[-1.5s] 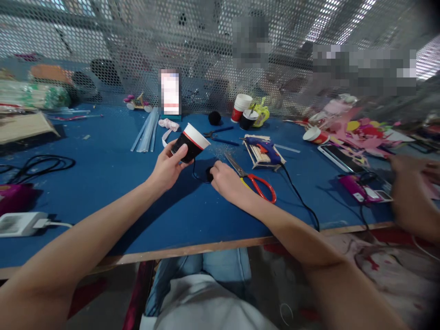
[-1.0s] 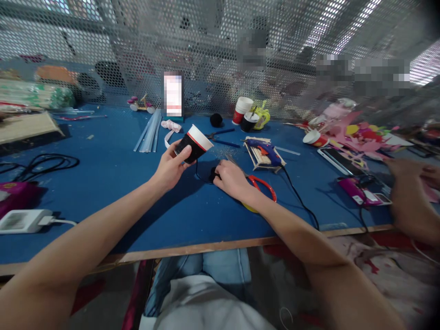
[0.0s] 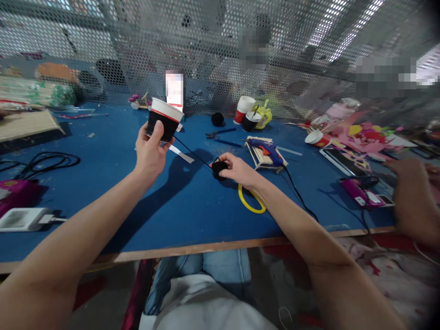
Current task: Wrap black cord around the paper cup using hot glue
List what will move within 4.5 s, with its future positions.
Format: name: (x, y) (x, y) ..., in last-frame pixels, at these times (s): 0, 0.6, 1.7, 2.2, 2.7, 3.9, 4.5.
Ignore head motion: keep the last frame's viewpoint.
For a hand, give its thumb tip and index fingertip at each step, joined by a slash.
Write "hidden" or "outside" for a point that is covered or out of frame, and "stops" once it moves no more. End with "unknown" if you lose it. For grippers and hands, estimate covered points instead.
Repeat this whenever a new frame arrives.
paper cup wrapped in black cord: (164, 120) (125, 98) (232, 232) (232, 234) (230, 232) (218, 179) (214, 176)
ball of black cord: (219, 169) (210, 145) (189, 143) (204, 134) stops
left hand: (160, 122)/(157, 121) (123, 100)/(123, 99) (226, 241)/(242, 217) (224, 241)/(240, 220) (224, 239)/(239, 218) (217, 191)/(219, 168) (215, 188)/(214, 165)
right hand: (220, 174)/(216, 164) (214, 142)/(213, 139) (191, 145)/(190, 142) (204, 107)/(203, 99) (202, 127)/(204, 129) (275, 140)/(275, 148) (271, 155)/(270, 154)

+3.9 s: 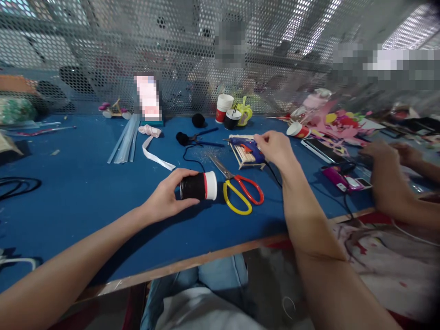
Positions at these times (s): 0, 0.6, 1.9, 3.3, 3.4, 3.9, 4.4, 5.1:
blue hot glue gun: (250, 147) (249, 145) (233, 170) (234, 173) (234, 173) (235, 175) (233, 181) (236, 172)
right hand: (254, 138)/(256, 145) (253, 152)/(252, 152) (230, 181)/(247, 190) (231, 182)/(236, 182) (231, 182)/(237, 184) (233, 185)/(237, 187) (234, 189)/(232, 188) (233, 182)/(242, 187)

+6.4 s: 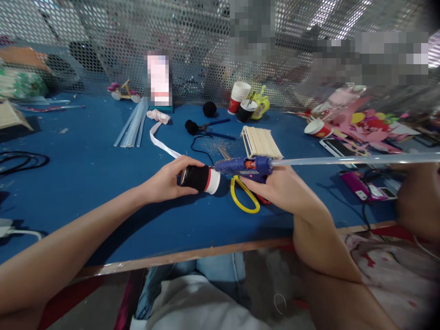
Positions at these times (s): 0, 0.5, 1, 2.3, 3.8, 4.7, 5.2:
paper cup wrapped in black cord: (201, 179) (198, 174) (198, 174) (200, 174) (210, 186) (210, 185) (212, 190)
blue hot glue gun: (249, 166) (247, 175) (248, 172) (259, 135) (274, 141) stops
left hand: (198, 192)/(204, 166) (199, 187)/(199, 163) (199, 188)/(199, 163) (200, 188)/(200, 161) (199, 196)/(214, 180) (207, 199)/(212, 170) (206, 205)/(213, 175)
right hand: (243, 178)/(252, 183) (245, 185)/(244, 184) (244, 184)/(245, 185) (252, 138)/(269, 137) (208, 164)/(207, 171) (226, 152)/(222, 146) (220, 155)/(219, 152)

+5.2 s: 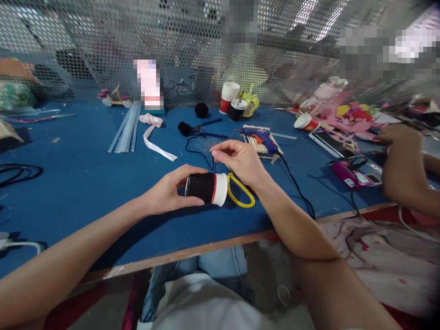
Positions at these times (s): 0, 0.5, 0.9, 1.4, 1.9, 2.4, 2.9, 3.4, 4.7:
paper cup wrapped in black cord: (207, 188) (208, 187) (208, 186) (207, 186) (195, 166) (195, 171) (198, 178) (198, 177) (190, 170)
blue hot glue gun: (262, 138) (262, 138) (262, 138) (262, 138) (262, 138) (262, 138) (262, 138) hidden (238, 147)
left hand: (202, 203)/(208, 173) (202, 203)/(209, 173) (202, 204)/(210, 174) (203, 203)/(208, 172) (196, 179)/(191, 157) (197, 183)/(195, 158) (199, 192)/(200, 157) (199, 191)/(202, 164) (192, 180)/(192, 160)
right hand: (212, 154)/(212, 151) (208, 161)/(208, 160) (207, 165)/(206, 163) (206, 166)/(206, 165) (211, 151)/(213, 165) (205, 167)/(209, 174) (206, 164)/(200, 166) (253, 120)/(243, 127) (232, 162)/(233, 165)

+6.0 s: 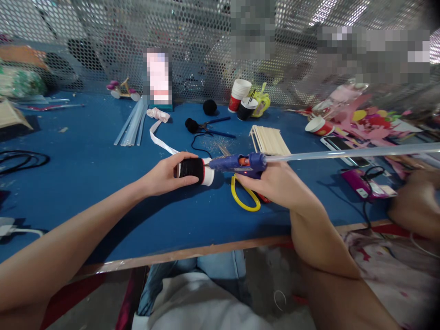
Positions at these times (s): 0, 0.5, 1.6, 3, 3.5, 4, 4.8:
paper cup wrapped in black cord: (195, 171) (196, 172) (199, 175) (200, 176) (199, 174) (200, 175) (205, 179)
blue hot glue gun: (243, 163) (245, 165) (249, 162) (245, 160) (253, 137) (266, 134) (273, 140)
left hand: (197, 180)/(199, 159) (198, 183)/(201, 159) (198, 187)/(202, 161) (200, 188)/(202, 162) (199, 186)/(202, 161) (200, 187)/(202, 161) (200, 194)/(205, 167)
right hand: (239, 175)/(258, 183) (241, 177)/(262, 184) (243, 174)/(264, 181) (241, 172)/(259, 181) (249, 155)/(252, 151) (266, 138)/(273, 143) (205, 151)/(214, 172)

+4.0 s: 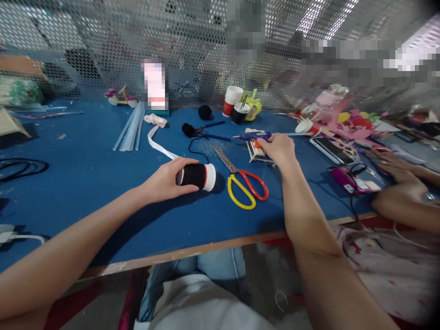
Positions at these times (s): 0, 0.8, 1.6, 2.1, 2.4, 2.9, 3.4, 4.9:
paper cup wrapped in black cord: (197, 176) (203, 180) (204, 186) (206, 192) (207, 191) (208, 189) (210, 188) (202, 174)
left hand: (198, 187)/(200, 164) (198, 194)/(203, 168) (201, 192)/(197, 175) (204, 200)/(203, 181) (204, 202)/(204, 179) (202, 205)/(206, 175) (202, 205)/(207, 174) (199, 189)/(198, 159)
right hand: (259, 140)/(265, 145) (202, 154)/(211, 174) (220, 145)/(223, 154) (218, 143)/(225, 152) (215, 146)/(223, 155) (207, 157)/(215, 163) (203, 165)/(214, 171) (209, 180)/(202, 162)

